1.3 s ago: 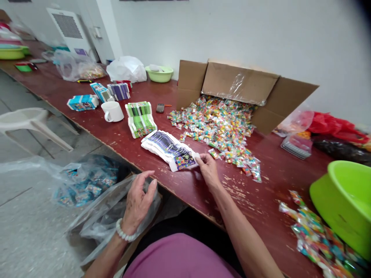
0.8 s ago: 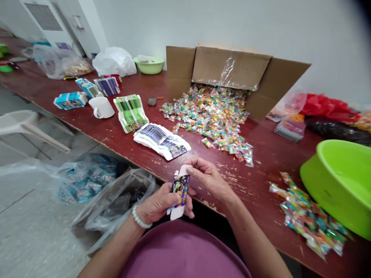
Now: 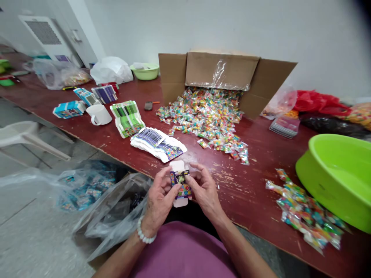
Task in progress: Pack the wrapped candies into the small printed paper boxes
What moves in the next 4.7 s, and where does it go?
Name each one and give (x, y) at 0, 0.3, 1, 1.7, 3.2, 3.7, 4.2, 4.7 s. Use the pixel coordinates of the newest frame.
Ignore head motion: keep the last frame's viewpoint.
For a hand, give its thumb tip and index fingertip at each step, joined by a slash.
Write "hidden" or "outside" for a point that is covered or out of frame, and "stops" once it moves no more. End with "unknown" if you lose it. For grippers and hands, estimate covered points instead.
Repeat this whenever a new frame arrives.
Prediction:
small purple printed paper box: (180, 185) (181, 193) (177, 197) (178, 197) (181, 192) (187, 196) (184, 198) (183, 200)
left hand: (181, 185)/(171, 168) (181, 188)/(180, 179) (174, 176)/(188, 181) (177, 177)/(189, 181) (182, 189)/(178, 182) (194, 196)/(194, 190) (185, 184)/(194, 186) (187, 186)/(193, 189)
right hand: (187, 176)/(189, 165) (187, 178)/(187, 179) (184, 181)/(184, 183) (183, 185)/(182, 190) (195, 177)/(196, 172) (193, 181)/(194, 180) (195, 184)/(193, 178) (191, 189)/(188, 183)

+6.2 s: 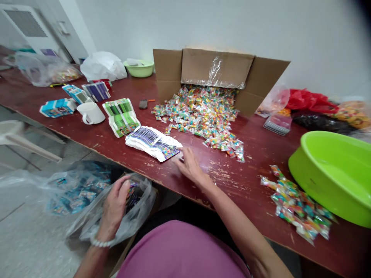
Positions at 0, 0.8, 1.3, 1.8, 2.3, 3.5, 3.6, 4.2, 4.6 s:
small purple printed paper box: (170, 151) (170, 174) (174, 191) (181, 183) (182, 193) (179, 195) (178, 196) (175, 193) (175, 179)
colorful wrapped candy: hidden hidden hidden hidden hidden hidden hidden (227, 145) (205, 166)
left hand: (130, 181)/(132, 178) (153, 174)/(160, 170) (179, 196)/(185, 194) (182, 183)/(174, 169) (181, 189)/(179, 179) (177, 180)/(188, 184) (177, 179)/(187, 179) (180, 189)/(176, 178) (176, 176)/(169, 173)
right hand: (171, 162)/(175, 150) (179, 158)/(181, 158) (180, 178)/(176, 168) (186, 172)/(186, 165) (185, 176)/(186, 178) (183, 180)/(183, 182) (183, 183)/(181, 185) (226, 148)/(222, 144) (211, 163)/(210, 165)

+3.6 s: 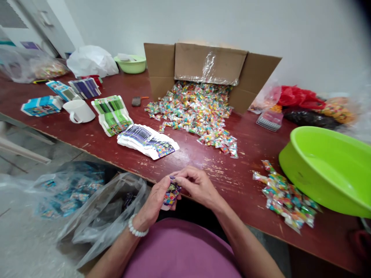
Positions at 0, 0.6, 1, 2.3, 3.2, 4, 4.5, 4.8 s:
small purple printed paper box: (170, 195) (167, 192) (167, 177) (171, 195) (170, 194) (168, 198) stops
colorful wrapped candy: hidden (220, 142) (197, 163) hidden hidden hidden hidden hidden
left hand: (170, 177)/(180, 177) (173, 187)/(168, 177) (169, 175)/(162, 171) (173, 178)/(181, 181) (171, 177)/(178, 179) (167, 174)/(179, 175) (170, 175)/(178, 190) (169, 180)/(177, 179)
right hand: (175, 182)/(173, 183) (219, 145)/(215, 141) (204, 161)/(203, 162) (181, 180)/(182, 173) (181, 181)/(182, 173) (175, 189)/(176, 191) (176, 183)/(172, 184) (172, 193)/(170, 188)

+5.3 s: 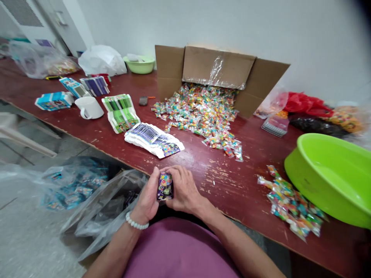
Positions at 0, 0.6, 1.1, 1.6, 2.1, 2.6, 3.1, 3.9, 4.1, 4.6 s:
small purple printed paper box: (170, 148) (170, 147) (165, 163) (168, 184) (177, 185) (176, 194) (173, 195) (173, 197) (171, 195) (172, 175)
left hand: (163, 168)/(171, 168) (124, 181)/(123, 174) (148, 163)/(150, 155) (182, 195)/(181, 194) (178, 184)/(170, 172) (175, 184)/(173, 178) (171, 180)/(174, 177) (169, 175)/(183, 184) (171, 172)/(182, 175) (179, 171)/(174, 164)
right hand: (167, 199)/(163, 174) (174, 151)/(182, 146) (180, 157)/(181, 160) (174, 179)/(174, 169) (179, 175)/(183, 164) (181, 175)/(183, 179) (180, 179)/(178, 181) (175, 182)/(176, 185) (175, 187)/(171, 187) (235, 153)/(238, 155)

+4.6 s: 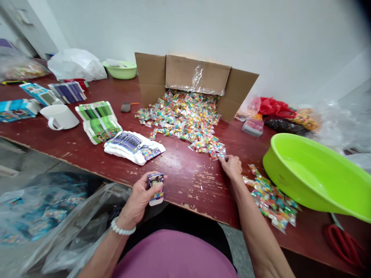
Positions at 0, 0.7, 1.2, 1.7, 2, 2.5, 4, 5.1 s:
small purple printed paper box: (156, 188) (164, 191) (169, 200) (169, 203) (164, 208) (161, 212) hidden hidden
small purple printed paper box: hidden hidden hidden hidden hidden hidden (151, 154) (152, 202)
colorful wrapped candy: (222, 157) (178, 189) (183, 179) (176, 193) hidden hidden hidden hidden
left hand: (164, 182)/(159, 175) (164, 188)/(157, 184) (174, 200)/(173, 193) (176, 199)/(180, 194) (168, 190)/(175, 193) (163, 186)/(172, 192) (83, 204)/(87, 196) (154, 210)/(169, 203)
right hand: (219, 156)/(222, 158) (180, 184)/(177, 184) (185, 177)/(188, 170) (182, 181)/(180, 171) (174, 195)/(174, 181) (169, 204)/(167, 204) (153, 154)/(161, 149) (156, 194)/(155, 182)

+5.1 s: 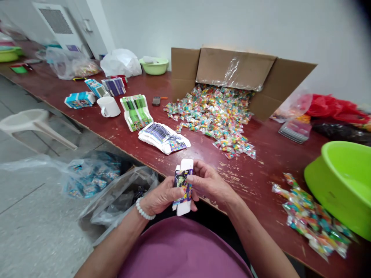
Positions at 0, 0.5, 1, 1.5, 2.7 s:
small purple printed paper box: (182, 185) (182, 184) (184, 183) (192, 190) (211, 164)
flat purple printed paper boxes: (187, 188) (183, 193) (179, 195) (175, 176) (181, 194)
left hand: (186, 191)/(195, 190) (186, 187)/(195, 190) (182, 188)/(190, 196) (176, 171)/(186, 176) (185, 193)/(190, 206)
right hand: (187, 178)/(184, 168) (182, 188)/(186, 184) (185, 187)/(187, 173) (200, 176)/(204, 177) (190, 186)/(188, 182)

